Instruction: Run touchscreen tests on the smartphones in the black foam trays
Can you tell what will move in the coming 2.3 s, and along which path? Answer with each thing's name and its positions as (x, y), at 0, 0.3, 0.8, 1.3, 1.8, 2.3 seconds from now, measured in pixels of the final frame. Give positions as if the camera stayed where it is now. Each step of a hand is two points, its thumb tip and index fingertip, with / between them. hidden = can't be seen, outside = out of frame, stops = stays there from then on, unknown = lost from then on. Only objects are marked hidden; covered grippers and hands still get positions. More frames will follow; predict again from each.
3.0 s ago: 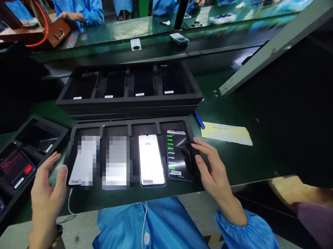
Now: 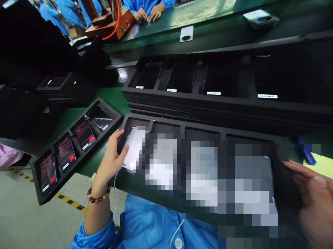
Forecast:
white USB test cable: (115, 182) (115, 182) (115, 179) (137, 186) (148, 191) (145, 207)
left hand: (127, 145)/(124, 131) (137, 157)/(128, 132) (117, 167)/(115, 175) (136, 182)/(136, 195) (148, 189)/(154, 194) (143, 177)/(156, 192)

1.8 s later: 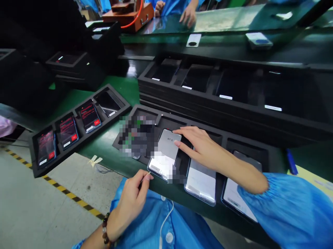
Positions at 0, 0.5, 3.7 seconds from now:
white USB test cable: (148, 177) (143, 189) hidden
blue pen: (291, 162) hidden (299, 158)
left hand: (149, 175)/(152, 181) (148, 162)/(154, 179) unknown
right hand: (176, 143)/(171, 135) (171, 144)/(172, 132) outside/(294, 158)

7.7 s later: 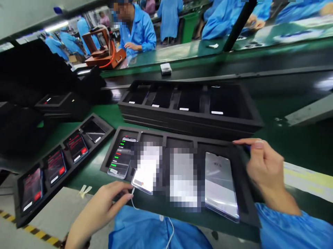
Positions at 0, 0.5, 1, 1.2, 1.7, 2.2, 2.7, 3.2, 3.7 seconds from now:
white USB test cable: (132, 197) (133, 198) (134, 199) (134, 199) (134, 199) (134, 199) (134, 199) (149, 204) (162, 208)
blue pen: (248, 147) (252, 155) (251, 155) (250, 155) (254, 154) (252, 155) (252, 153) (256, 152) (261, 151)
left hand: (132, 192)/(135, 189) (164, 207)/(155, 171) (136, 188)/(135, 184) (139, 197)/(139, 189) (154, 195)/(148, 175) (157, 196)/(154, 182) (130, 190)/(131, 192) unknown
right hand: (255, 143)/(234, 145) (263, 147)/(239, 149) (262, 147)/(238, 150) (261, 147)/(237, 150) (264, 147)/(238, 149) (264, 147)/(238, 150) (262, 147)/(236, 149) (227, 149)/(217, 151) (218, 149)/(203, 150)

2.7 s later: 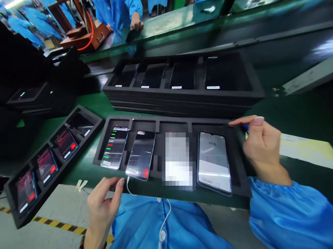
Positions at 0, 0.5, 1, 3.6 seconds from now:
white USB test cable: (128, 186) (143, 190) (158, 193) (180, 201)
blue pen: (247, 127) (252, 126) (257, 124) (257, 124)
right hand: (258, 119)/(231, 126) (222, 126)/(211, 129) (212, 128)/(196, 130) (277, 171)/(244, 164)

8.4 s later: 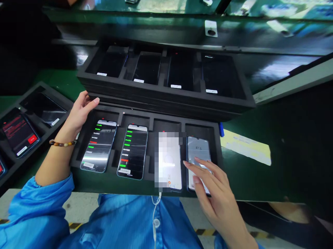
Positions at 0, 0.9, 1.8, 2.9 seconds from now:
white USB test cable: (157, 200) (157, 200) (183, 206) (194, 216)
right hand: (193, 181)/(183, 165) (198, 197)/(181, 187) (222, 139)/(204, 132) (218, 139)/(208, 142)

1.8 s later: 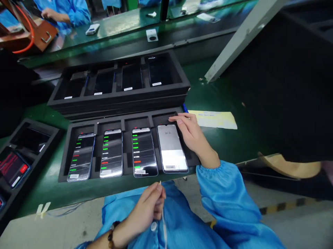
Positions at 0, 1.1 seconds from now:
white USB test cable: (161, 188) (170, 193)
left hand: (164, 184)/(162, 199) (179, 175)/(177, 174)
right hand: (178, 120)/(168, 120) (173, 121)/(171, 127)

